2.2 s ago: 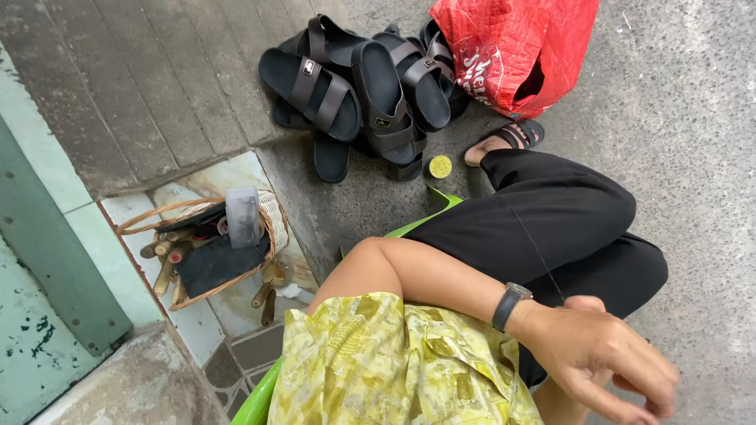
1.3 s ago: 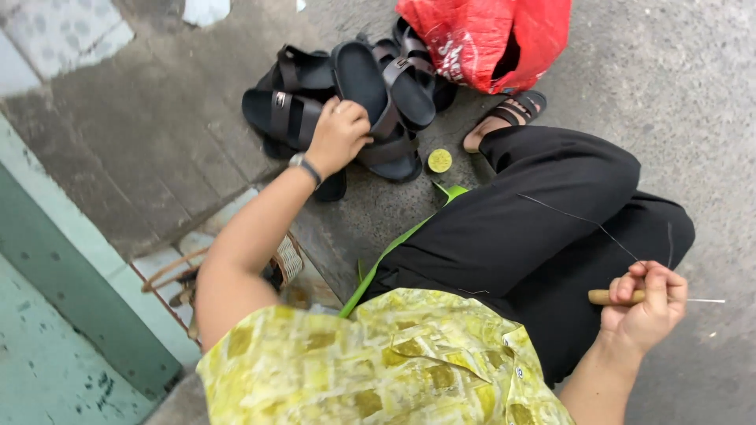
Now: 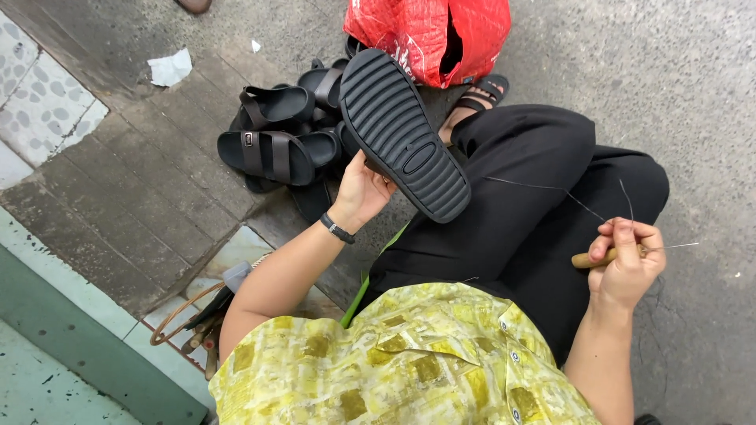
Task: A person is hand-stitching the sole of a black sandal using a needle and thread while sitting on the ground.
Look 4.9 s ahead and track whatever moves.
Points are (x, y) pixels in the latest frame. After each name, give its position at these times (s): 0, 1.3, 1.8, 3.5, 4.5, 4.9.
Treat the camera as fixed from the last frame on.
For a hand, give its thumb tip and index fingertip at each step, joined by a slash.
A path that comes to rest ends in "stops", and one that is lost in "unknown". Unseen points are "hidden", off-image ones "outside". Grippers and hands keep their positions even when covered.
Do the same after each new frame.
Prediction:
black two-strap sandal: (404, 135) (237, 72) (231, 172) (229, 180) stops
wooden-handled stitching awl: (621, 254) (622, 255) (633, 252) (656, 64) (638, 83) (650, 116)
black thread: (574, 198) (573, 198) (581, 202) (656, 39) hidden hidden
red woven plastic bag: (431, 35) (431, 35) (431, 35) outside outside (457, 18)
left hand: (370, 147)/(392, 148) (221, 97)/(216, 127) (242, 173)/(225, 181) (477, 14)/(481, 14) (441, 12)/outside outside
right hand: (622, 221)/(622, 230) (623, 223)/(624, 231) (638, 219)/(640, 229) (650, 47)/(642, 45) (636, 53)/(626, 53) (668, 74)/(667, 76)

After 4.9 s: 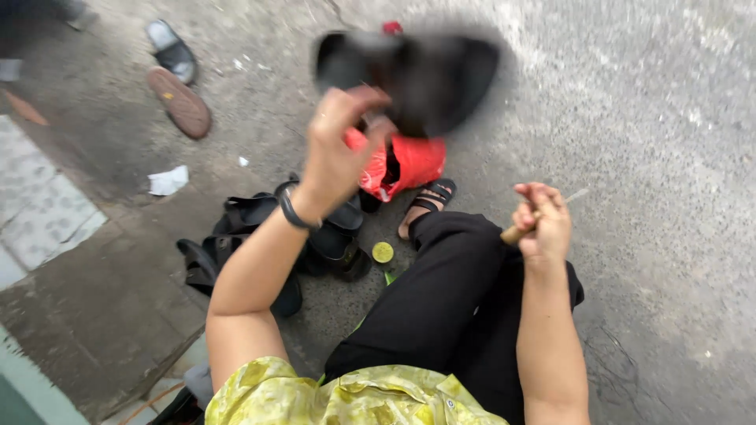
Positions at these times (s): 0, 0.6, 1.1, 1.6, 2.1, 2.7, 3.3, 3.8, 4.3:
black two-strap sandal: (408, 83) (468, 336) (515, 314) (503, 322) (500, 318) (526, 330) (504, 330) (497, 325) (498, 318)
wooden-handled stitching awl: (534, 221) (570, 338) (584, 365) (528, 386) (488, 361) (501, 385) (520, 415) (502, 403) (502, 405)
left hand: (388, 125)/(385, 99) (496, 333)/(498, 328) (512, 363)/(511, 356) (275, 176)/(325, 154) (394, 246)/(391, 258) (450, 350)/(441, 358) (465, 393)/(479, 353) (464, 387)/(474, 349) (467, 384)/(473, 352)
right hand: (539, 190)/(537, 192) (545, 299)/(539, 303) (547, 332)/(544, 330) (511, 355)/(513, 339) (464, 358)/(494, 323) (481, 372)/(503, 342) (506, 413)/(523, 390) (495, 409)/(485, 380) (499, 411)/(481, 379)

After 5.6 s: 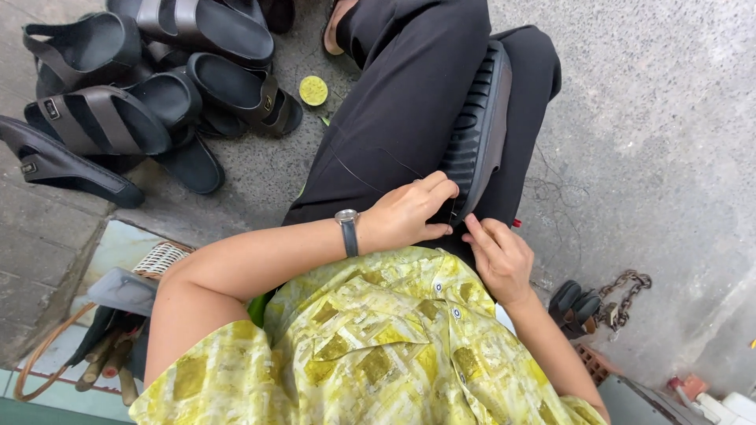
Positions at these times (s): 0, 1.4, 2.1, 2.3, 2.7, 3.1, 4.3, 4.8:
black two-strap sandal: (477, 136) (494, 145) (493, 146) (493, 146) (493, 146) (493, 141) (487, 134) (510, 141)
wooden-handled stitching awl: (482, 238) outside (600, 269) (520, 252) (502, 233) (501, 231) (494, 235) (513, 245)
black thread: (408, 175) (467, 215) (423, 190) (390, 183) (420, 201) (417, 166) (450, 214) (440, 199)
left hand: (446, 231)/(451, 199) (457, 226)/(457, 214) (339, 91)/(338, 93) outside/(229, 11) outside (456, 224)/(471, 185) (452, 226)/(458, 204) (490, 243)/(481, 242)
right hand: (467, 234)/(469, 218) (754, 292)/outside (584, 262)/(595, 233) (510, 256)/(509, 230) (492, 237)/(480, 213) (495, 237)/(477, 211) (479, 234)/(480, 216) (484, 250)/(501, 220)

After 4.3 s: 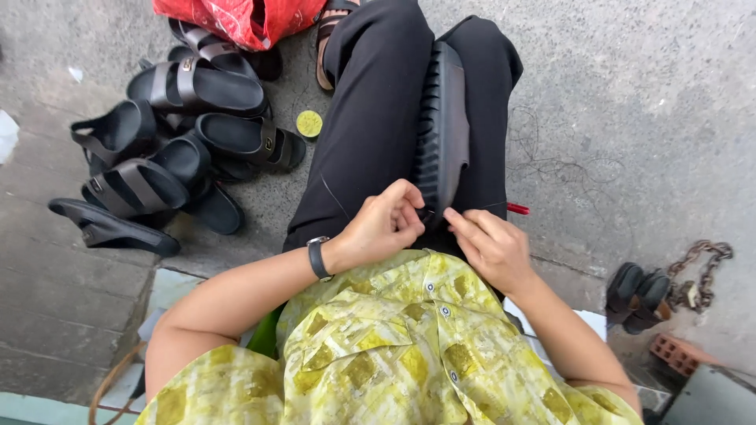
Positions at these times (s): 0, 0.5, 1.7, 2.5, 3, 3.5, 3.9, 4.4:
black two-strap sandal: (442, 132) (455, 135) (460, 131) (460, 131) (452, 123) (441, 123) (439, 127) (454, 122)
wooden-handled stitching awl: (467, 228) (486, 235) (482, 246) (483, 216) (480, 215) (465, 220) (462, 222) (482, 234)
black thread: (419, 215) (395, 203) (449, 228) (419, 191) (382, 171) (358, 173) (343, 190) (379, 191)
left hand: (425, 227)/(425, 204) (453, 237)/(446, 237) (431, 200)/(438, 218) (398, 169)/(403, 132) (436, 215)/(437, 178) (435, 214)/(421, 192) (425, 214)/(428, 198) (452, 225)/(444, 228)
right hand: (453, 229)/(448, 212) (459, 245)/(467, 213) (463, 247)/(455, 230) (477, 222)/(453, 202) (476, 221)/(454, 201) (449, 220)/(451, 208) (447, 226)/(451, 208) (478, 235)/(464, 221)

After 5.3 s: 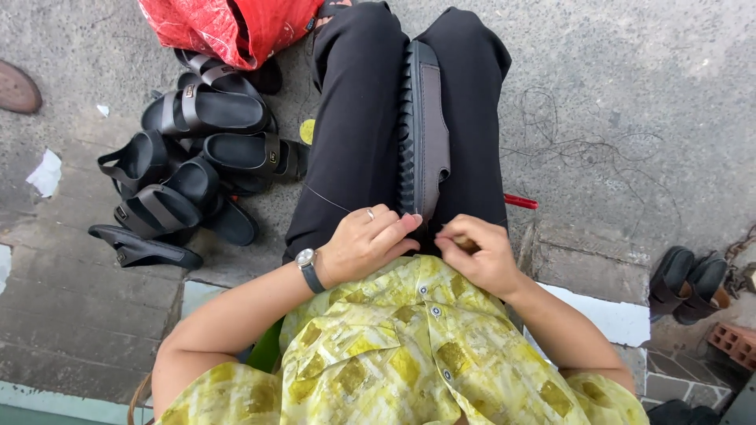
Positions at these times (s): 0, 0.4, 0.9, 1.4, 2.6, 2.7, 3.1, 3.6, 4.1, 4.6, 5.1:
wooden-handled stitching awl: (462, 241) (453, 238) (480, 243) (464, 236) hidden hidden (473, 240) (468, 214) (465, 212) (449, 218) (447, 224)
black thread: (345, 209) (343, 206) (343, 204) (410, 218) (450, 228) (446, 227) (431, 220) (394, 197) (347, 168) (335, 168) (327, 208)
left hand: (421, 242)/(416, 220) (417, 238)/(415, 204) (423, 237)/(417, 197) (419, 231)/(416, 198) (410, 235)/(397, 199) (408, 236)/(383, 220) (405, 138)/(430, 165) (399, 185)/(397, 145) (418, 224)/(410, 180) (423, 222)/(410, 186) (409, 221)/(409, 206)
right hand: (438, 243)/(439, 241) (428, 238)/(431, 218) (459, 234)/(460, 227) (465, 229)/(454, 231) (509, 238)/(492, 223) (524, 228)/(500, 211) (450, 241)/(439, 235) (465, 220)/(434, 202) (461, 219)/(432, 203) (440, 223)/(434, 208) (433, 229)/(432, 211)

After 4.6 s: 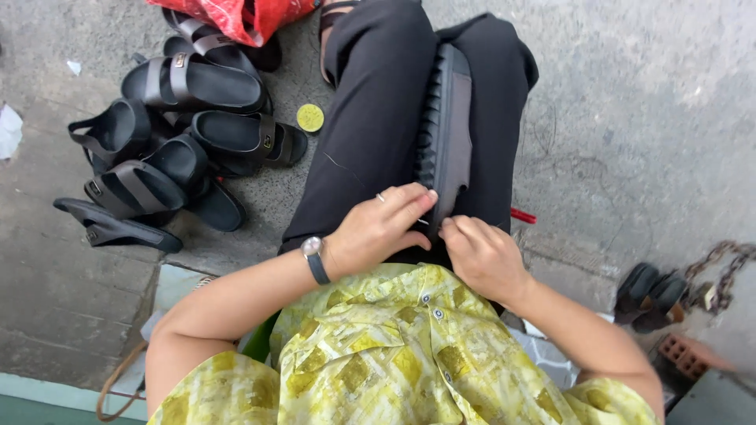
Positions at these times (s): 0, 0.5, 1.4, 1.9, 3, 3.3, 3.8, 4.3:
black two-strap sandal: (444, 138) (442, 148) (450, 147) (464, 138) (449, 143) (446, 140) (446, 142) (445, 147)
wooden-handled stitching awl: (458, 235) (458, 242) (480, 255) (493, 263) (476, 237) (471, 233) (460, 233) (467, 238)
black thread: (348, 175) (335, 215) (453, 238) (455, 214) (362, 188) (355, 184) (342, 180) (329, 201)
left hand: (435, 240)/(427, 202) (420, 236)/(421, 221) (436, 256)/(432, 249) (443, 203)/(452, 226) (435, 239)/(433, 199) (434, 239)/(431, 198) (438, 238)/(432, 202) (423, 236)/(422, 216)
right hand: (448, 238)/(444, 222) (442, 245)/(445, 228) (738, 235)/(685, 237) (468, 262)/(458, 252) (475, 243)/(449, 222) (476, 240)/(446, 219) (451, 238)/(442, 221) (456, 243)/(452, 223)

